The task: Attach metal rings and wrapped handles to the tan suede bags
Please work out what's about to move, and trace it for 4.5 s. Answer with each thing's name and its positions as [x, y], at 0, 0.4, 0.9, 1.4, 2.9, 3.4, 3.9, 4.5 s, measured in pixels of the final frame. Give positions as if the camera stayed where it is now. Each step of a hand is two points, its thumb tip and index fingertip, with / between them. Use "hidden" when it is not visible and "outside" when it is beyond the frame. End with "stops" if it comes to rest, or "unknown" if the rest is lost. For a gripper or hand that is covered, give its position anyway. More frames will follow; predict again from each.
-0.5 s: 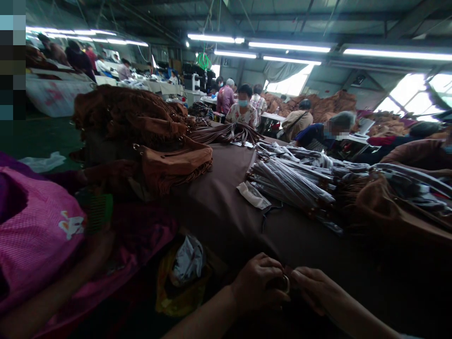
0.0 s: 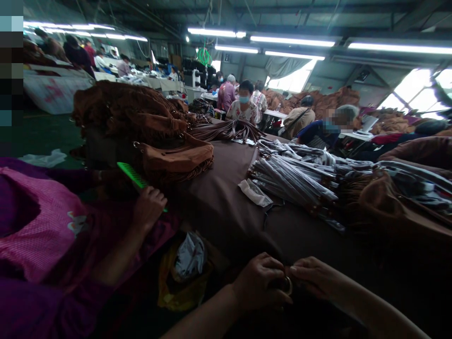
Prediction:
tan suede fringed bag: [297, 322] [306, 329] outside outside outside outside outside outside
gold metal ring: [285, 285] [291, 296] [294, 304] [294, 307] [286, 312] [283, 312] [284, 320] [290, 334]
left hand: [296, 314]/[288, 283] [298, 324]/[290, 293] [299, 333]/[293, 297] [296, 329]/[292, 299] [286, 312]/[277, 305] [282, 315]/[273, 308] [285, 321]/[273, 312] outside/[279, 324]
right hand: [289, 268]/[302, 286] [293, 279]/[307, 293] [299, 290]/[310, 303] [303, 297]/[314, 309] [292, 318]/[309, 330] [285, 323]/outside [285, 331]/outside [298, 327]/outside

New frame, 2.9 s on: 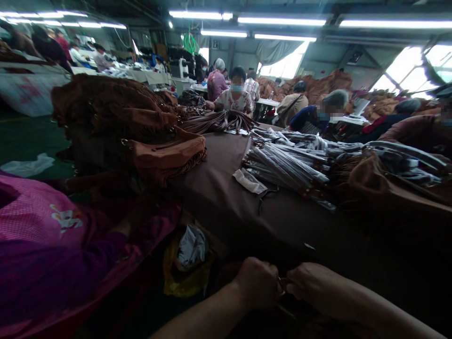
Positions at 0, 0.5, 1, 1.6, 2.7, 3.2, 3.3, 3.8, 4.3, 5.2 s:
tan suede fringed bag: [290, 322] [279, 325] [284, 338] outside outside outside outside outside outside outside
white-wrapped bag handle: hidden hidden hidden hidden hidden outside [340, 331] [308, 289] [357, 270] [365, 253]
gold metal ring: [281, 284] [278, 284] [279, 291] [285, 302] [283, 299] [290, 298] hidden hidden hidden hidden
gold metal ring: hidden hidden hidden hidden hidden hidden hidden outside [390, 310] [418, 306]
left hand: [281, 284]/[273, 280] [277, 287]/[269, 283] [280, 292]/[270, 286] [284, 308]/[275, 295] [289, 318]/[283, 286] [302, 338]/[283, 289] outside/[291, 287] [276, 278]/[264, 264] [335, 267]/[327, 264] [427, 288]/[409, 236]
right hand: [286, 288]/[301, 296] [279, 292]/[295, 307] [279, 299]/[296, 319] [291, 294]/[303, 321] [279, 301]/[299, 329] [301, 315]/[292, 300] [284, 306]/[282, 286] [362, 325]/[349, 319] [398, 287]/[382, 271] [437, 282]/[409, 284]

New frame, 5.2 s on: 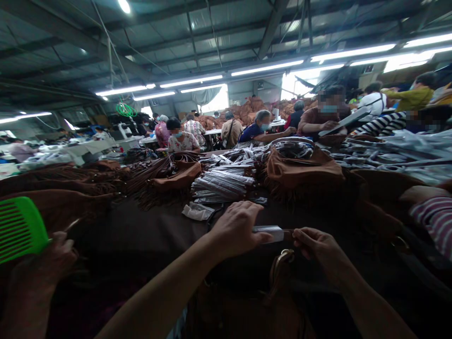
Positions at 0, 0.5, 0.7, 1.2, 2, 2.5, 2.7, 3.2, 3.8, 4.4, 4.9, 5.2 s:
white-wrapped bag handle: [254, 234] [215, 243] [212, 245] [206, 248] [206, 256] [206, 257] [206, 258] [210, 261] [216, 266] stops
gold metal ring: [285, 255] [283, 257] [281, 259] [281, 261] [281, 263] [282, 265] [284, 264] [299, 272] stops
left hand: [273, 241]/[264, 210] [287, 251]/[274, 242] [293, 254]/[279, 250] [278, 256]/[274, 251] [286, 268]/[276, 252] [284, 263]/[279, 251] [284, 260]/[278, 250] [292, 284]/[284, 267] [294, 272]/[284, 266] stops
right hand: [293, 230]/[293, 240] [288, 255]/[283, 254] [283, 256]/[280, 251] [282, 260]/[280, 252] [285, 267]/[274, 265] [289, 264]/[278, 265] [288, 268]/[275, 261] [297, 277]/[290, 261] [294, 276]/[293, 261] [296, 277]/[293, 262] [297, 277]/[294, 264] [297, 277]/[299, 262]

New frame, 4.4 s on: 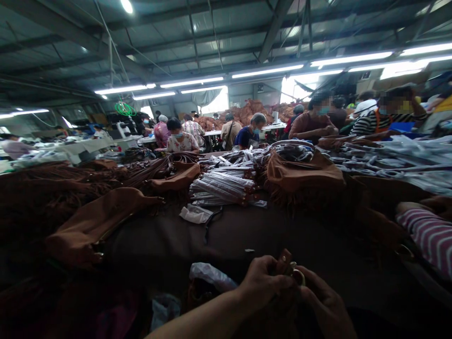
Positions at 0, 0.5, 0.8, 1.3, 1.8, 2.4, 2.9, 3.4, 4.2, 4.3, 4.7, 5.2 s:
tan suede fringed bag: [265, 322] [264, 323] [264, 322] [263, 321] [261, 314] [258, 317] [262, 322] [264, 331] [238, 313] [235, 315] [230, 320] [228, 319]
white-wrapped bag handle: [213, 275] [213, 275] [213, 276] [212, 274] [212, 271] [206, 273] [209, 273] [205, 281] [199, 246] [197, 242] hidden hidden
gold metal ring: [298, 278] [297, 279] [298, 278] [296, 278] [295, 278] [290, 279] [292, 281] [286, 282] [269, 277] [265, 280] [257, 284] [256, 288]
left hand: [294, 282]/[284, 273] [292, 282]/[284, 275] [293, 280]/[283, 274] [290, 279]/[280, 273] [292, 271]/[282, 269] [288, 276]/[278, 275] [301, 297]/[285, 284] [290, 291]/[275, 290] [278, 272]/[269, 262] [266, 270]/[263, 268] [263, 284]/[255, 276] [269, 283]/[252, 276]
right hand: [298, 286]/[294, 269] [299, 286]/[295, 271] [298, 286]/[300, 269] [295, 284]/[298, 266] [296, 286]/[295, 268] [295, 286]/[285, 270] [290, 284]/[280, 268] [283, 286]/[276, 271] [270, 286]/[267, 272] [268, 287]/[264, 280] [259, 289]/[257, 280] [259, 293]/[254, 278]

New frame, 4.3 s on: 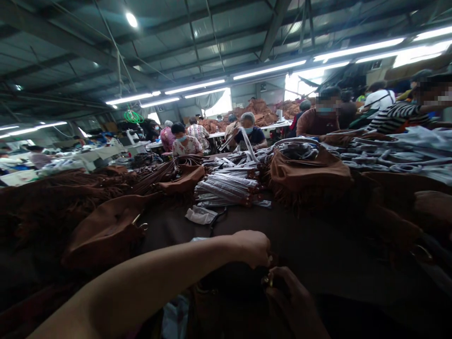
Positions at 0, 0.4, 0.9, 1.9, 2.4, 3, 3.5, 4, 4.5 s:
tan suede fringed bag: [239, 313] [234, 317] [232, 316] [229, 321] [226, 326] [231, 326] [234, 334] [231, 334] outside
white-wrapped bag handle: [201, 241] hidden hidden hidden hidden [190, 246] [181, 268] [181, 262] [183, 275]
gold metal ring: [269, 279] [261, 283] [261, 287] [259, 285] [254, 301] [258, 294] [263, 291] [264, 302] [269, 291]
left hand: [269, 268]/[266, 267] [267, 283]/[258, 275] [272, 281]/[255, 274] [259, 277]/[249, 275] [249, 292]/[246, 289] [255, 292]/[252, 288] [268, 303]/[257, 304] [270, 301]/[253, 304] [269, 297]/[257, 304]
right hand: [272, 285]/[268, 279] [263, 288]/[262, 279] [263, 292]/[258, 277] [259, 293]/[257, 278] [257, 313]/[250, 297] [264, 297]/[260, 283] [268, 297]/[263, 278] [265, 313]/[261, 313] [269, 303]/[265, 286]

